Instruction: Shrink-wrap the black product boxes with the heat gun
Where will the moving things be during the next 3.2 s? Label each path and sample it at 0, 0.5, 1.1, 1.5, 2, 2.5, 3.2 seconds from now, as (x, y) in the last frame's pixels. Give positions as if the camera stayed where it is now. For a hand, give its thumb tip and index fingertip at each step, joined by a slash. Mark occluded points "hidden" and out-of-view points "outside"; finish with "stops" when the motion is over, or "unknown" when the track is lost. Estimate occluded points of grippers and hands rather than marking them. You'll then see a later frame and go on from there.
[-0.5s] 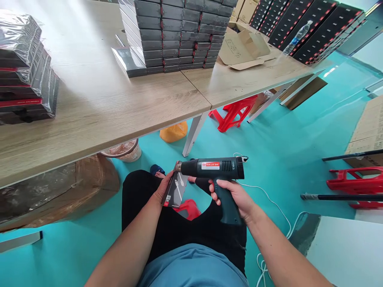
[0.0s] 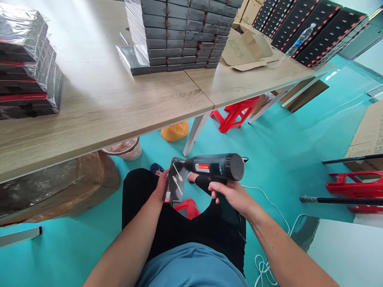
black heat gun: (217, 170) (214, 159) (217, 157) (205, 189) (211, 194) (225, 181) (224, 181)
black product box in shrink film: (176, 186) (176, 183) (177, 181) (178, 179) (176, 179) (176, 177) (175, 174)
right hand: (210, 191)/(210, 195) (207, 174)/(206, 178) (207, 171)/(207, 175) (204, 207)/(207, 206) (214, 212)/(218, 213) (217, 195)/(215, 199) (213, 193)/(212, 199)

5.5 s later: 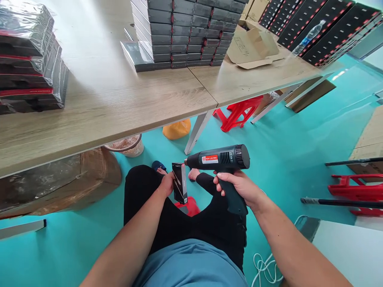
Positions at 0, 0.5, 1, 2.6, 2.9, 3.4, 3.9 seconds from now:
black heat gun: (221, 162) (223, 194) (227, 191) (205, 181) (214, 173) (218, 190) (231, 186)
right hand: (215, 173)/(213, 176) (222, 213)/(222, 215) (224, 207)/(221, 207) (206, 198)/(207, 200) (214, 187)/(215, 189) (215, 205)/(214, 208) (221, 198)/(218, 202)

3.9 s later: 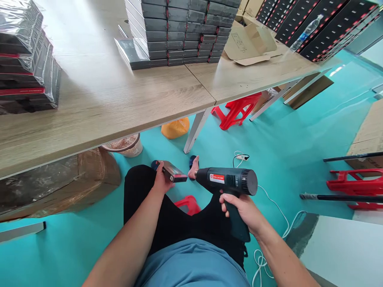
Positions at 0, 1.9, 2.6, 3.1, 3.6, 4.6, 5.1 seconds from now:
black heat gun: (229, 183) (229, 180) (225, 189) (224, 180) (219, 175) (212, 172) (223, 172)
left hand: (162, 161)/(169, 163) (163, 166)/(168, 161) (162, 168)/(164, 166) (179, 176)/(177, 169) (179, 178)/(182, 172) (176, 175)/(181, 170) (175, 175)/(179, 168)
right hand: (219, 196)/(216, 200) (228, 188)/(221, 189) (223, 201)/(219, 203) (221, 192)/(216, 193) (211, 189)/(208, 188) (212, 185)/(210, 185) (219, 183)/(217, 182)

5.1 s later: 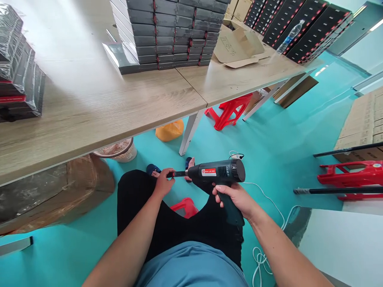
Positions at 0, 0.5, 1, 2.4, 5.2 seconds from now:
black heat gun: (218, 175) (210, 176) (211, 174) (216, 166) (217, 200)
black product box in shrink film: (176, 174) (173, 175) (172, 182) (172, 184) (168, 181)
left hand: (172, 179)/(176, 172) (173, 179)/(176, 173) (165, 171)/(166, 172) (168, 168)/(176, 170) (161, 168)/(166, 168)
right hand: (215, 185)/(213, 185) (208, 189)/(205, 189) (206, 189)/(203, 188) (211, 183)/(211, 187) (220, 218)/(219, 219)

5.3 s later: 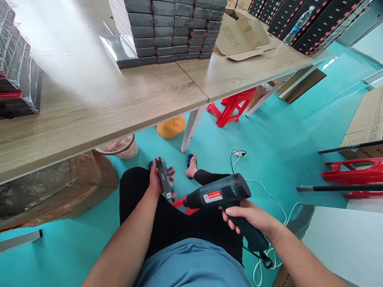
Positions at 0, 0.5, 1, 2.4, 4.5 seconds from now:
black heat gun: (220, 195) (199, 172) (210, 186) (228, 181) (210, 183)
black product box in shrink film: (165, 179) (170, 182) (164, 175) (175, 175) (170, 178)
left hand: (157, 162)/(168, 163) (166, 166)/(174, 165) (159, 166)/(164, 167) (173, 172)/(174, 167) (165, 170)/(170, 164)
right hand: (225, 210)/(221, 209) (204, 187)/(203, 186) (210, 202)/(206, 204) (224, 192)/(220, 191) (211, 203)/(210, 204)

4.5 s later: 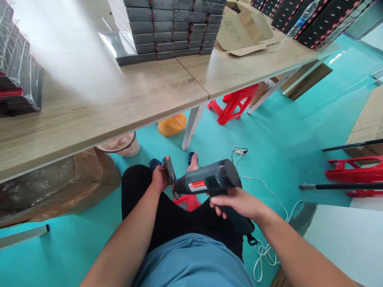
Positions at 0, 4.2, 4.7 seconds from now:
black product box in shrink film: (171, 175) (66, 47) (55, 41)
left hand: (166, 167)/(170, 162) (77, 67)/(51, 56) (122, 83)/(121, 72)

